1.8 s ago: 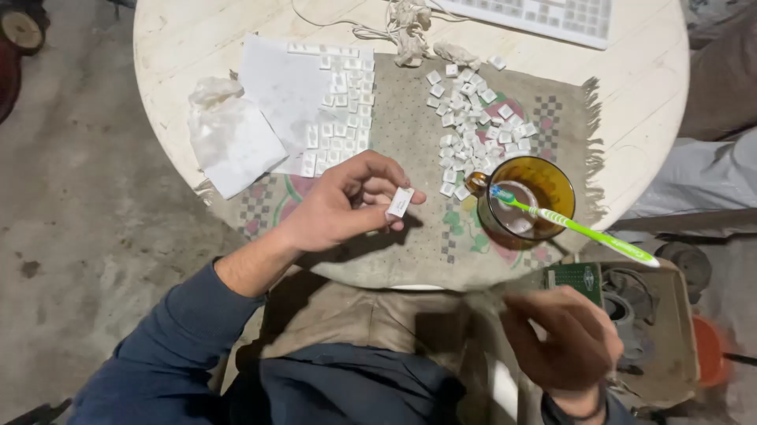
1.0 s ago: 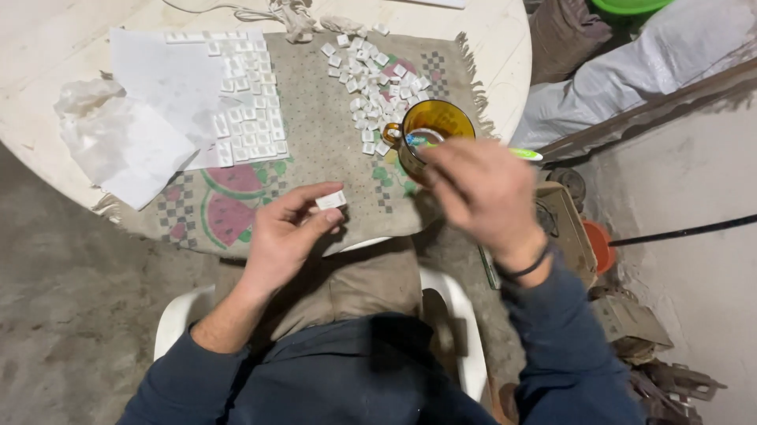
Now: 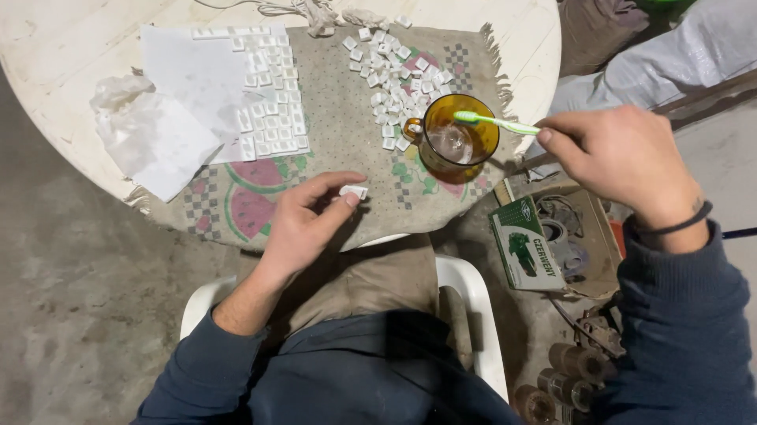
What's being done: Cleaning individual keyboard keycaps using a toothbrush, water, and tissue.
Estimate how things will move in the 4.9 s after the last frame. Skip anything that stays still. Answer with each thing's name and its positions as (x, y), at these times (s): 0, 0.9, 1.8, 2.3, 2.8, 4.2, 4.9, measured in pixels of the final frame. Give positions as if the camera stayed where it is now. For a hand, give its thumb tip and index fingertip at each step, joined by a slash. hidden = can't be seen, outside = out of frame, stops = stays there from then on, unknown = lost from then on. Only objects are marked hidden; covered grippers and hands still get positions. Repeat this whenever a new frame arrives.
wide white keycap: (354, 191) (435, 156) (440, 161) (438, 164) (444, 160) (395, 185) (373, 206)
green and white toothbrush: (532, 131) (481, 208) (477, 208) (477, 210) (468, 216) (452, 220) (435, 229)
left hand: (353, 199)/(359, 182) (435, 162)/(438, 151) (439, 172)/(440, 158) (436, 177)/(437, 158) (431, 178)/(439, 159) (388, 200)/(390, 178) (364, 219)/(368, 195)
right hand: (542, 143)/(544, 138) (471, 219)/(476, 194) (466, 219)/(475, 196) (466, 222)/(475, 201) (465, 222)/(471, 202) (446, 235)/(447, 217) (433, 239)/(432, 224)

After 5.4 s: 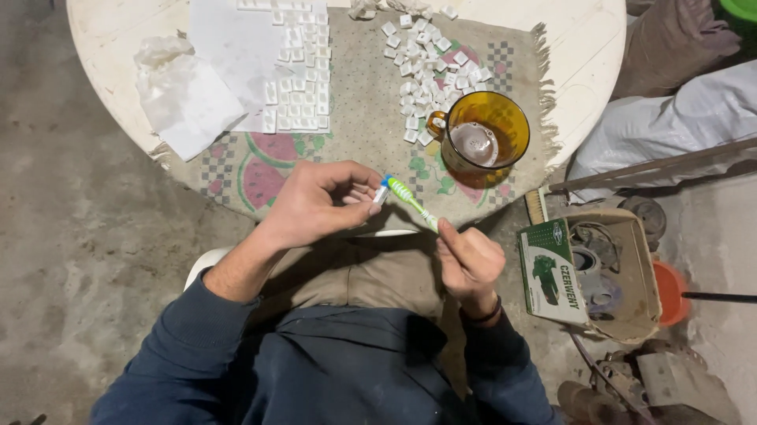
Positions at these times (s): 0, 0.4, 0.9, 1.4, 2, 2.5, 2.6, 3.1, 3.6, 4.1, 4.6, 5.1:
wide white keycap: (381, 194) (391, 170) (410, 180) (407, 169) (394, 184) (385, 188) (389, 195) (395, 180) (388, 182) (394, 181) (387, 177) (381, 174)
green and white toothbrush: (438, 227) (421, 237) (432, 228) (421, 237) (427, 233) (427, 238) (429, 239) (424, 239) (427, 237) stops
left hand: (371, 205)/(379, 188) (385, 191)/(390, 167) (405, 200)/(410, 177) (406, 188)/(410, 164) (385, 198)/(402, 180) (376, 201)/(389, 184) (378, 208)/(393, 190) (389, 200)/(393, 182) (387, 201)/(385, 189) (393, 193)/(397, 171) (382, 183)/(385, 164) (375, 180)/(380, 161)
right hand: (436, 241)/(439, 225) (424, 253)/(428, 228) (429, 244)/(437, 216) (419, 252)/(428, 226) (430, 248)/(434, 220) (430, 253)/(431, 226) (431, 251)/(432, 224) (426, 254)/(431, 231) (430, 252)/(434, 230) (427, 245)/(433, 219) stops

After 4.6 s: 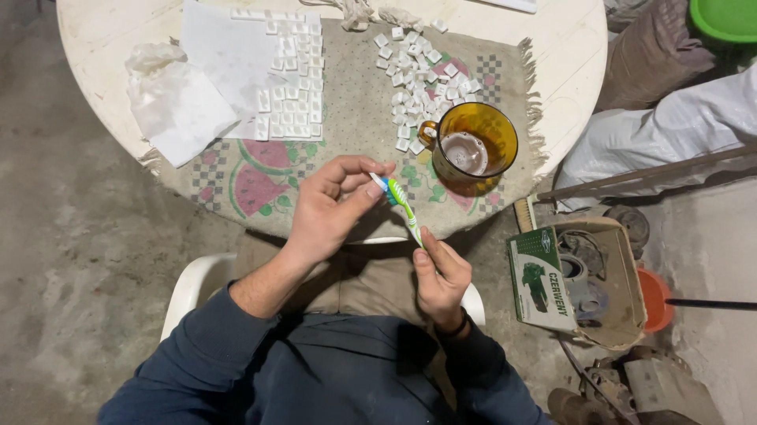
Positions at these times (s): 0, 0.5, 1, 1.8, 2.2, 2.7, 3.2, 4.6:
wide white keycap: (378, 182) (373, 179) (375, 191) (367, 202) (355, 207) (360, 199) (364, 191) (384, 182)
green and white toothbrush: (418, 236) (418, 236) (417, 240) (423, 239) (415, 252) (416, 244) (415, 235) (415, 228)
left hand: (373, 188)/(376, 169) (367, 185)/(371, 167) (374, 199)/(383, 178) (362, 212)/(382, 179) (353, 210)/(377, 185) (357, 203)/(377, 179) (362, 199)/(381, 173) (381, 189)/(385, 172)
right hand: (419, 251)/(425, 227) (420, 249)/(426, 228) (420, 251)/(425, 230) (425, 254)/(427, 236) (419, 263)/(420, 242) (417, 262)/(422, 239) (414, 253)/(418, 230) (414, 242)/(421, 217)

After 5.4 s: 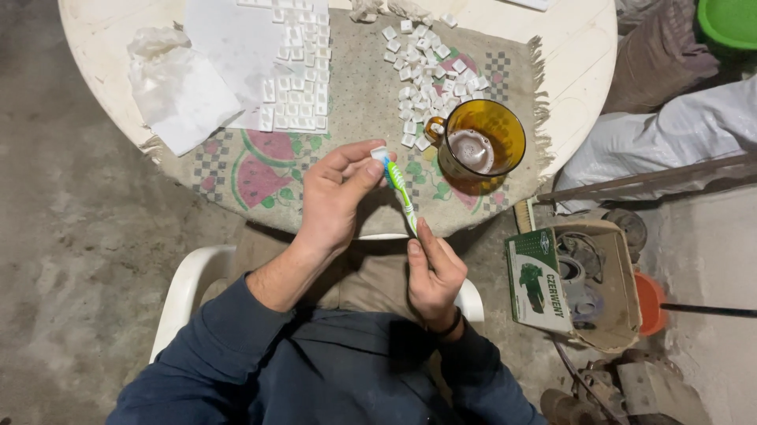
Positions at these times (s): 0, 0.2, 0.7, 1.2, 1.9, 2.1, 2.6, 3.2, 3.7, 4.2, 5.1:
wide white keycap: (380, 156) (388, 175) (370, 182) (367, 180) (363, 179) (372, 189) (369, 191) (369, 195) (359, 192) (348, 188) (361, 195)
green and white toothbrush: (414, 224) (418, 222) (426, 227) (421, 231) (423, 236) (422, 238) (418, 236) (414, 237) (402, 247) (422, 242) (417, 245)
left hand: (376, 165)/(380, 145) (386, 183)/(388, 165) (370, 188)/(371, 129) (364, 210)/(389, 151) (363, 188)/(359, 165) (375, 204)/(372, 181) (373, 204)/(367, 185) (374, 209)/(371, 190) (363, 200)/(349, 182) (345, 197)/(332, 181) (360, 207)/(350, 191)
right hand: (415, 243)/(424, 218) (417, 240)/(424, 216) (434, 238)/(437, 217) (426, 243)/(426, 224) (427, 247)/(429, 226) (424, 248)/(426, 229) (421, 244)/(424, 228) (415, 245)/(419, 228) (404, 265)/(407, 239) (422, 260)/(427, 237) (419, 252)/(423, 239)

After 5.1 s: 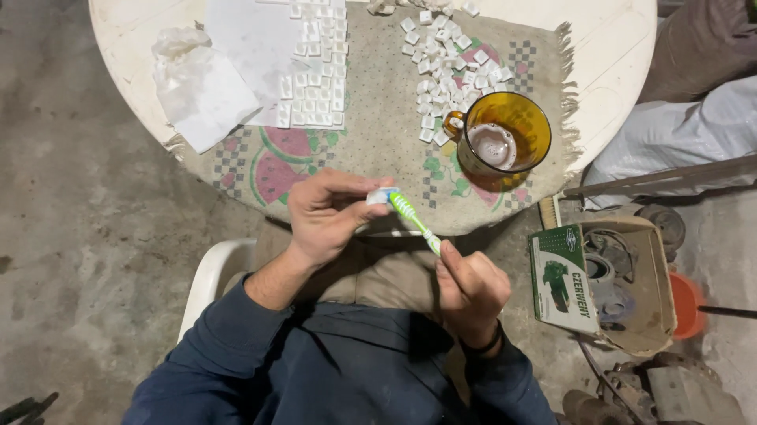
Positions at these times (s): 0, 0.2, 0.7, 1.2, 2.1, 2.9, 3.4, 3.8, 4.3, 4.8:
wide white keycap: (380, 196) (377, 201) (387, 207) (367, 201) (228, 216) (176, 198) (151, 152) (204, 169) hidden hidden
green and white toothbrush: (436, 247) (435, 244) (439, 244) (489, 235) (562, 165) stops
crumpled white tissue: (202, 90) (202, 90) (202, 90) (202, 90) (202, 90) (202, 90) (173, 115) (236, 192) (347, 229) (361, 255)
left hand: (378, 208)/(369, 192) (380, 211)/(372, 193) (384, 215)/(383, 192) (361, 209)/(357, 188) (227, 227)/(216, 203) (170, 205)/(165, 187) (141, 155)/(138, 138) (210, 174)/(211, 154) (321, 212)/(313, 195) (319, 228)/(304, 179)
right hand: (439, 255)/(443, 241) (440, 253)/(444, 237) (446, 254)/(448, 233) (491, 249)/(498, 230) (321, 183)/(307, 153) (217, 97)/(215, 71) (182, 98)/(188, 89) (236, 172)/(221, 159) (379, 231)/(370, 190) (384, 230)/(385, 217)

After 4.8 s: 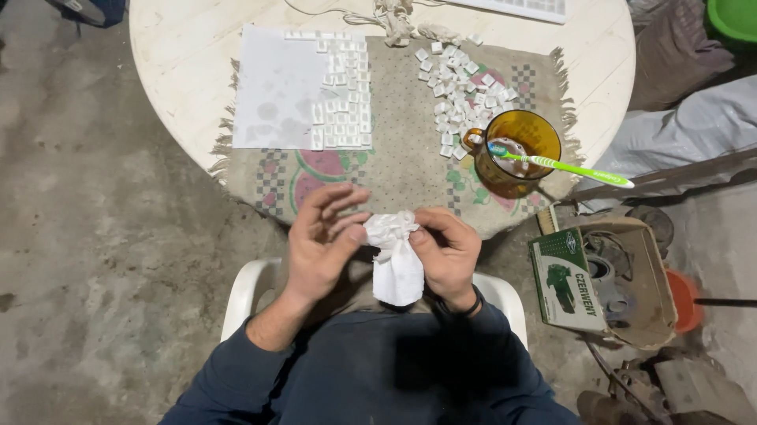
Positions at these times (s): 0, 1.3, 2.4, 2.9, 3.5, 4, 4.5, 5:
crumpled white tissue: (395, 254) (408, 257) (402, 263) (411, 264) (409, 263) (396, 245) (403, 240) (410, 241)
left hand: (360, 228)/(344, 184) (391, 240)/(392, 218) (404, 244)/(410, 225) (408, 255)/(413, 225) (401, 253)/(406, 229) (387, 243)/(379, 225) (369, 232)/(365, 215) (388, 238)/(390, 221)
right hand: (415, 230)/(414, 218) (422, 230)/(424, 221) (417, 246)/(416, 229) (417, 241)/(417, 235) (409, 250)/(415, 227) (404, 254)/(420, 229) (440, 235)/(439, 219) (416, 246)/(429, 221)

